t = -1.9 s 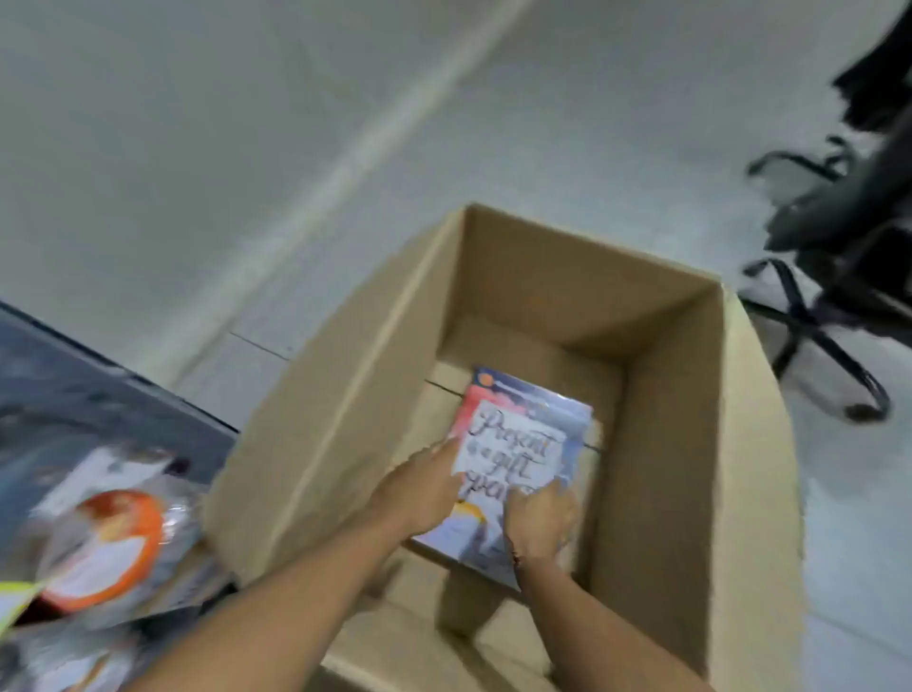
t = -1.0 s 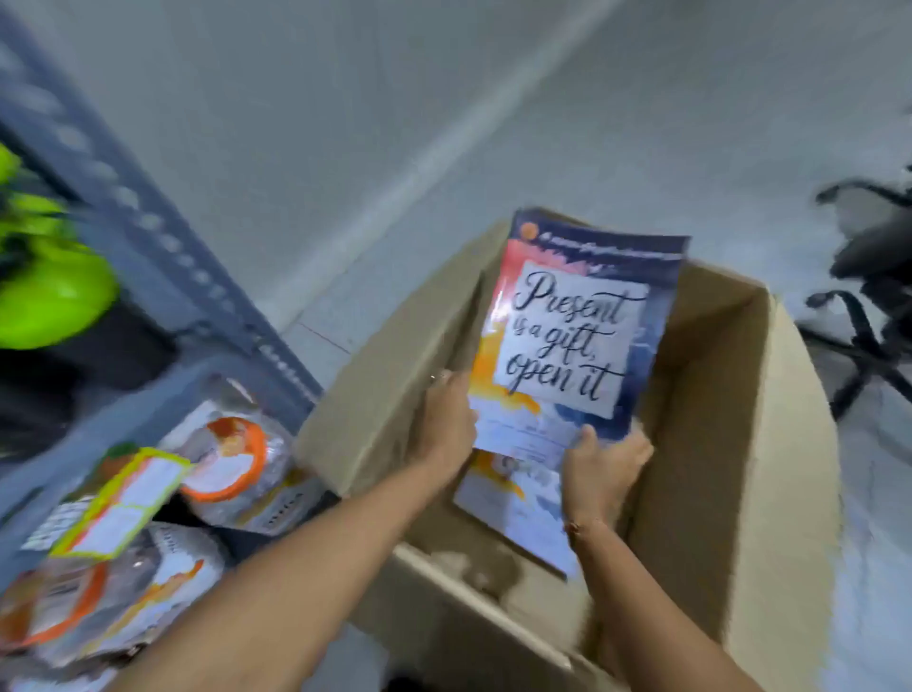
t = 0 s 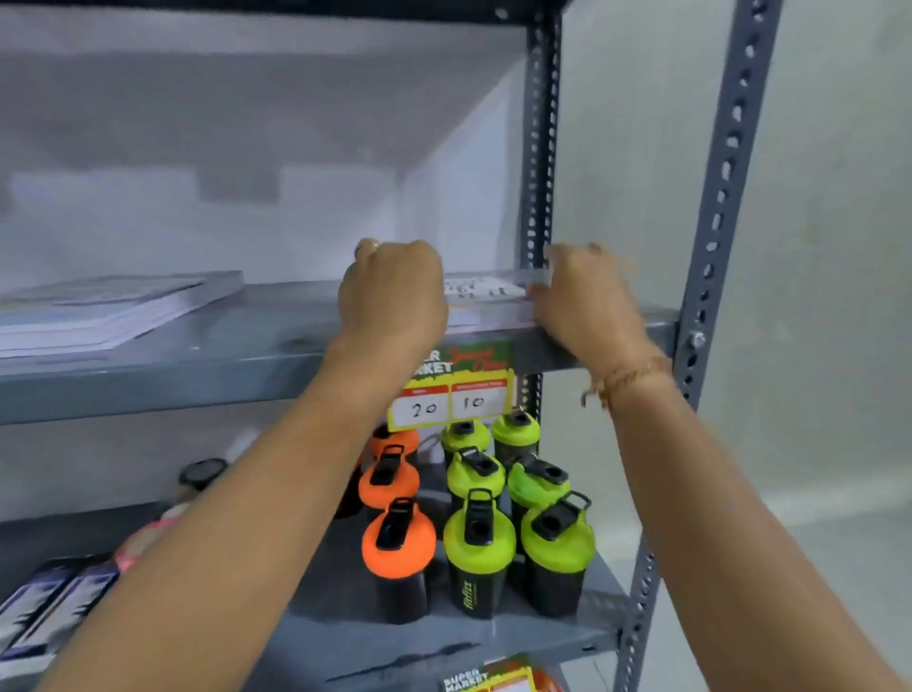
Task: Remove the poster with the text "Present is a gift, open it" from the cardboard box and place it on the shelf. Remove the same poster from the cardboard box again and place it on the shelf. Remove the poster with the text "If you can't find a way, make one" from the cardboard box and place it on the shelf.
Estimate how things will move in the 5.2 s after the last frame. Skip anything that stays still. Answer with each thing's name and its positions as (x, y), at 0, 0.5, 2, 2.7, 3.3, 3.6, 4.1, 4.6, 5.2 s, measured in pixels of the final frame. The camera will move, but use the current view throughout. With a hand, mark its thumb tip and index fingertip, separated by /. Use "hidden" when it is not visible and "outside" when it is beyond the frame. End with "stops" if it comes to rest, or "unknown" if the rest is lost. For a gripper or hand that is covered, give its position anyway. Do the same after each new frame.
"Present is a gift, open it" poster booklet: outside outside (481, 191) hidden hidden hidden hidden (458, 318) hidden
"If you can't find a way, make one" poster booklet: hidden hidden hidden outside outside outside outside (441, 225) (481, 310)
left hand: (432, 289)/(445, 267) outside (369, 254)/(356, 272) (773, 636)/(799, 635) outside outside (706, 561)/(672, 488) (378, 272)/(360, 280) (737, 501)/(751, 502)
right hand: (560, 280)/(568, 264) outside (556, 256)/(565, 244) (852, 649)/(859, 631) outside outside outside (541, 253)/(548, 251) (813, 528)/(829, 513)

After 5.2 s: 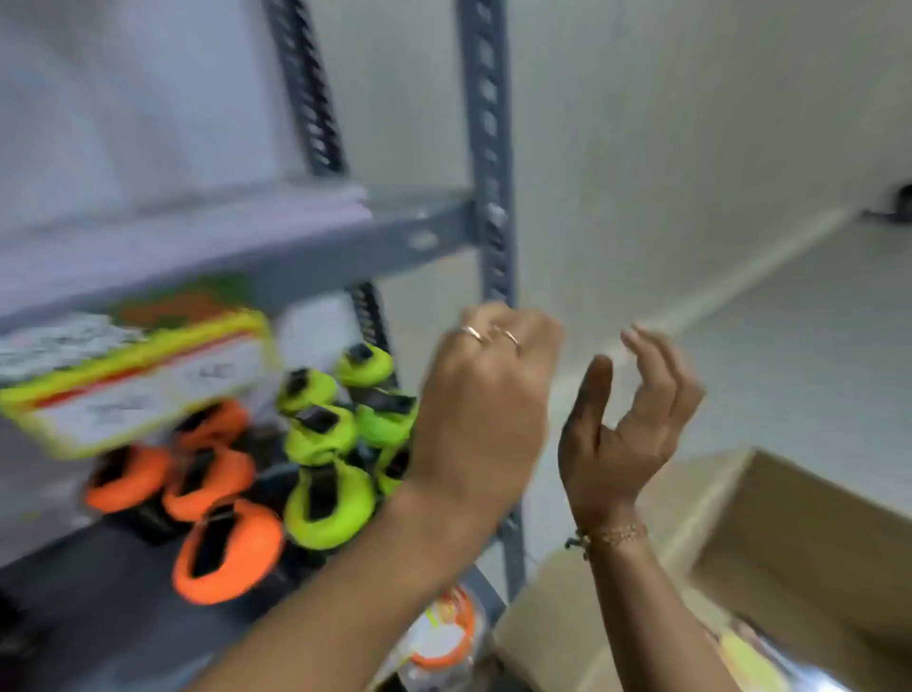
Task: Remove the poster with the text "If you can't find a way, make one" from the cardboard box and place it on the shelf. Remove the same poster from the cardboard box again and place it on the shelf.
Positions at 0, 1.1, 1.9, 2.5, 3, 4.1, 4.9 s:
"If you can't find a way, make one" poster booklet: (770, 668) outside hidden outside outside outside outside
left hand: (560, 384)/(574, 378) outside outside outside/(9, 186) outside outside outside
right hand: (629, 384)/(640, 363) outside (295, 67)/(350, 4) (214, 108)/(283, 168) (258, 177)/(283, 165) (272, 174)/(293, 148) (287, 187)/(302, 153)

